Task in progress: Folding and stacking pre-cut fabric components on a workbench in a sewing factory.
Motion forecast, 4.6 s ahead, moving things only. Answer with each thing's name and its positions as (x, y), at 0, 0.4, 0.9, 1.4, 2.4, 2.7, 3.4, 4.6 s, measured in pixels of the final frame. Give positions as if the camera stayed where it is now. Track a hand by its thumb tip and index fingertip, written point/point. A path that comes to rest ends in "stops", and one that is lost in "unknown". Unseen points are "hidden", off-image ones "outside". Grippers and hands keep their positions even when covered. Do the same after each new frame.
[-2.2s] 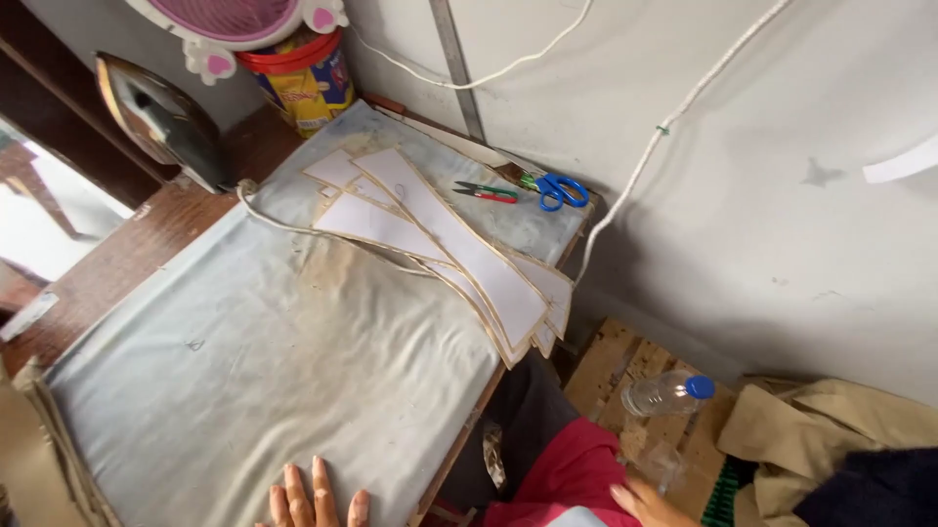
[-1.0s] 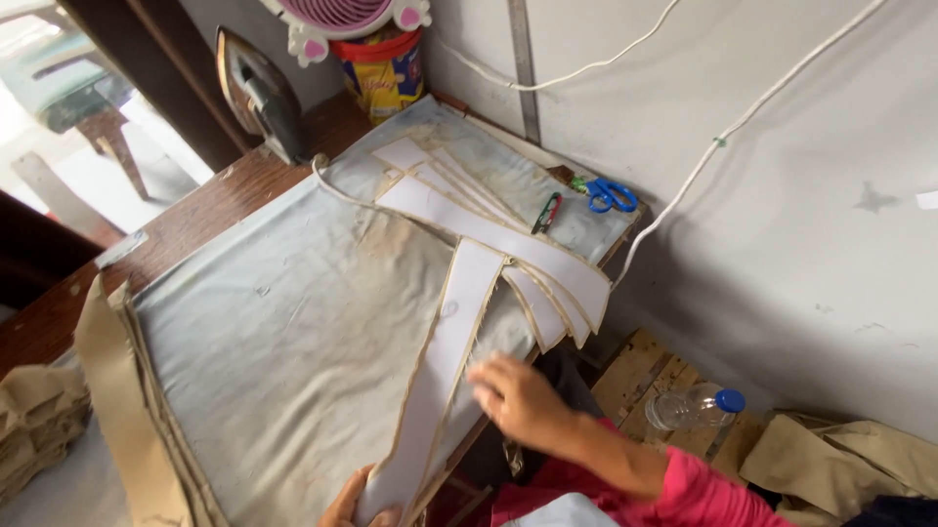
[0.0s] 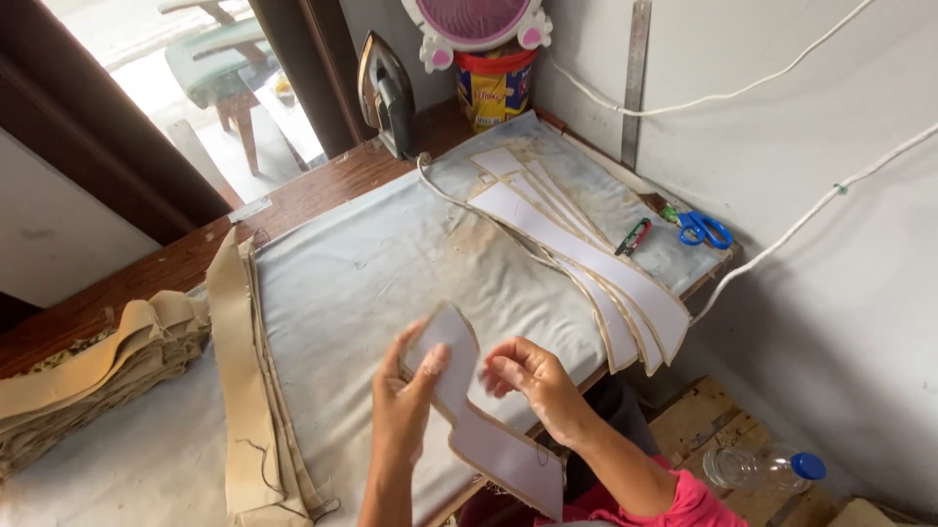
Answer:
beige collar piece with white interfacing: (469, 417) (485, 400) (481, 401) (483, 419) (493, 439) (488, 405) (535, 379) (484, 418)
left hand: (443, 351)/(433, 322) (446, 374)/(469, 369) (433, 381)/(448, 400) (466, 387)/(479, 392) (474, 438)/(497, 399) (461, 407)/(476, 392) (452, 376)/(447, 381) (476, 418)/(485, 398)
right hand: (492, 361)/(485, 368) (498, 363)/(484, 362) (491, 379)/(530, 398) (517, 326)/(450, 364) (476, 382)/(482, 394) (487, 355)/(493, 366) (480, 384)/(481, 396) (470, 433)/(474, 444)

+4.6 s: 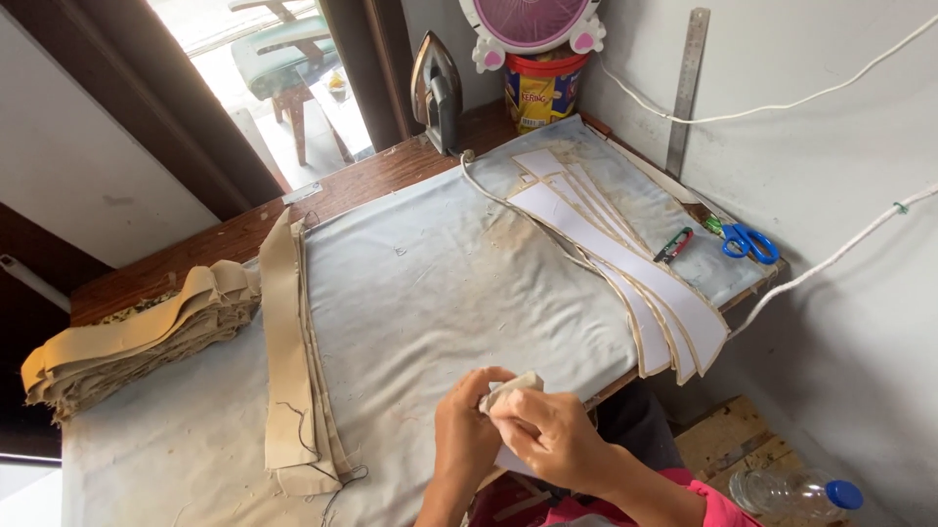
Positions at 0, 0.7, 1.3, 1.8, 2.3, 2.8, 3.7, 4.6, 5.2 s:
beige collar piece with white interfacing: (510, 410) (485, 413) (504, 412) (497, 437) (469, 459) (477, 470) (476, 453) (501, 415) (480, 409)
left hand: (504, 407)/(515, 388) (477, 403)/(483, 382) (462, 410)/(482, 360) (482, 397)/(497, 386) (454, 383)/(472, 385) (496, 404)/(500, 406) (457, 382)/(473, 379) (505, 405)/(476, 361) (411, 389)/(432, 362)
right hand: (500, 417)/(503, 427) (471, 458)/(473, 457) (508, 395)/(518, 412) (533, 377)/(482, 379) (521, 387)/(523, 401) (504, 409)/(483, 393) (565, 358)/(569, 372) (508, 396)/(503, 418) (621, 421)/(581, 472)

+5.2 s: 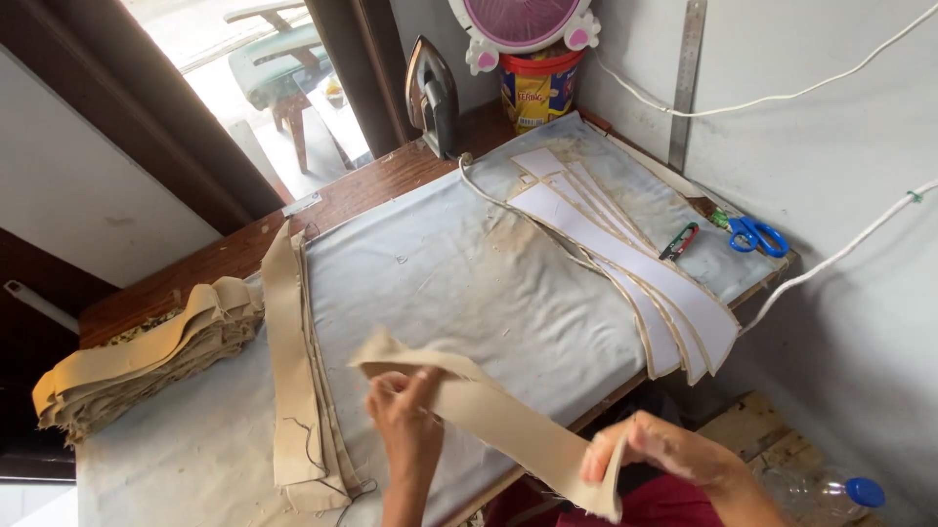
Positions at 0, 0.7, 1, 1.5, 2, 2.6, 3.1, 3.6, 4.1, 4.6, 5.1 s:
beige collar piece with white interfacing: (491, 417) (433, 377) (482, 418) (517, 451) (527, 479) (512, 464) (527, 465) (519, 462) (517, 464) (504, 441) (533, 461)
left hand: (421, 398)/(441, 370) (427, 385)/(398, 364) (434, 390)/(430, 355) (461, 407)/(452, 373) (486, 419)/(492, 398) (447, 420)/(485, 413) (482, 438)/(512, 410) (487, 421)/(511, 397) (505, 446)/(525, 425) (498, 418)/(491, 433) (509, 432)/(511, 433)
right hand: (635, 428)/(597, 480) (431, 398)/(432, 362) (489, 358)/(468, 348) (506, 383)/(481, 389) (514, 393)/(500, 414) (494, 390)/(527, 419) (496, 375)/(534, 409) (485, 378)/(531, 401) (471, 386)/(519, 402) (530, 416)/(510, 412) (597, 359)/(607, 380)

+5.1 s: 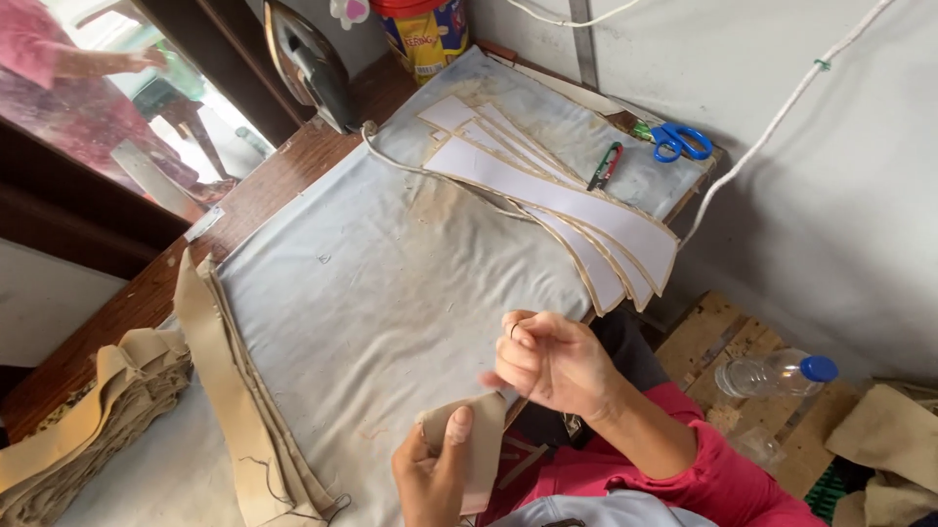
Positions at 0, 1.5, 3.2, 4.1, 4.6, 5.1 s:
beige collar piece with white interfacing: (472, 454) (198, 418) (182, 420) stops
beige collar piece with white interfacing: (560, 201) (560, 201) (548, 208) (434, 372) outside (379, 453)
left hand: (462, 415)/(467, 412) (276, 504)/(269, 493) (428, 457)/(433, 445) (412, 406)/(412, 372) outside/(97, 521) (386, 448)/(346, 431)
right hand: (522, 327)/(535, 348) (201, 310)/(194, 271) (582, 211)/(588, 213) (433, 418)/(419, 395) (424, 483)/(412, 440) (428, 477)/(406, 469)

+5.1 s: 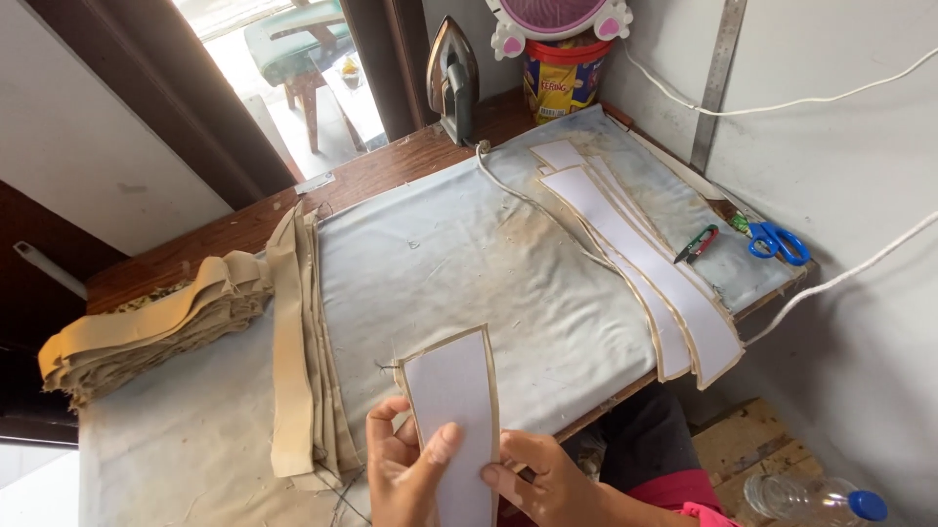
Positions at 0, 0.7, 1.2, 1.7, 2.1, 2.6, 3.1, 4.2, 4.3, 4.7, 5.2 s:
beige collar piece with white interfacing: (454, 432) (473, 470) (506, 472) (523, 466) (496, 450) (516, 445) (509, 420) (505, 452) (522, 432) (529, 452) (497, 454)
left hand: (452, 432)/(413, 404) (462, 423)/(474, 408) (500, 448)/(517, 433) (519, 456)/(550, 451) (487, 429)/(478, 435) (488, 436)/(480, 436) (492, 432)/(465, 456) (504, 433)/(503, 428) (500, 428)/(505, 418) (480, 412)/(490, 403) (468, 409)/(466, 405)
right hand: (487, 472)/(466, 458) (508, 492)/(519, 500) (520, 428)/(518, 445) (516, 413)/(531, 434) (505, 438)/(513, 454) (528, 413)/(531, 425) (519, 438)/(519, 444) (512, 446)/(519, 409) (527, 419)/(541, 425) (528, 418)/(512, 377) (538, 413)/(522, 401)

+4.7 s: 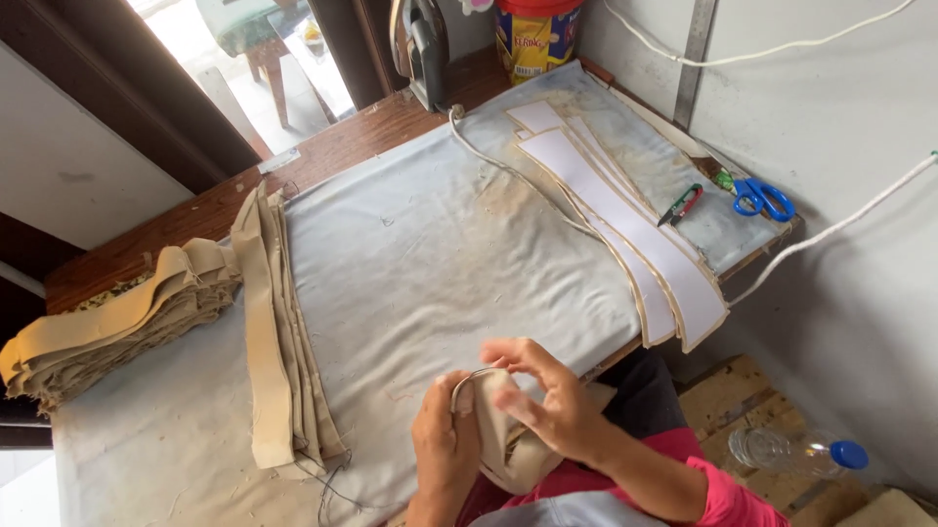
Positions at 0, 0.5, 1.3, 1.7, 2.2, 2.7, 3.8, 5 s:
beige collar piece with white interfacing: (503, 436) (469, 438) (480, 421) (465, 404) (532, 354) (488, 387) (511, 391) (506, 384)
left hand: (460, 390)/(470, 381) (446, 389)/(445, 385) (446, 377)/(450, 380) (419, 360)/(424, 355) (412, 437)/(439, 382) (437, 317)/(412, 287) (459, 331)/(474, 299) (464, 329)/(476, 314)
right hand: (505, 396)/(489, 354) (518, 389)/(502, 377) (549, 302)/(571, 304) (521, 353)/(509, 293) (538, 288)/(515, 260) (522, 380)/(483, 383) (490, 287)/(478, 294) (520, 298)/(507, 300)

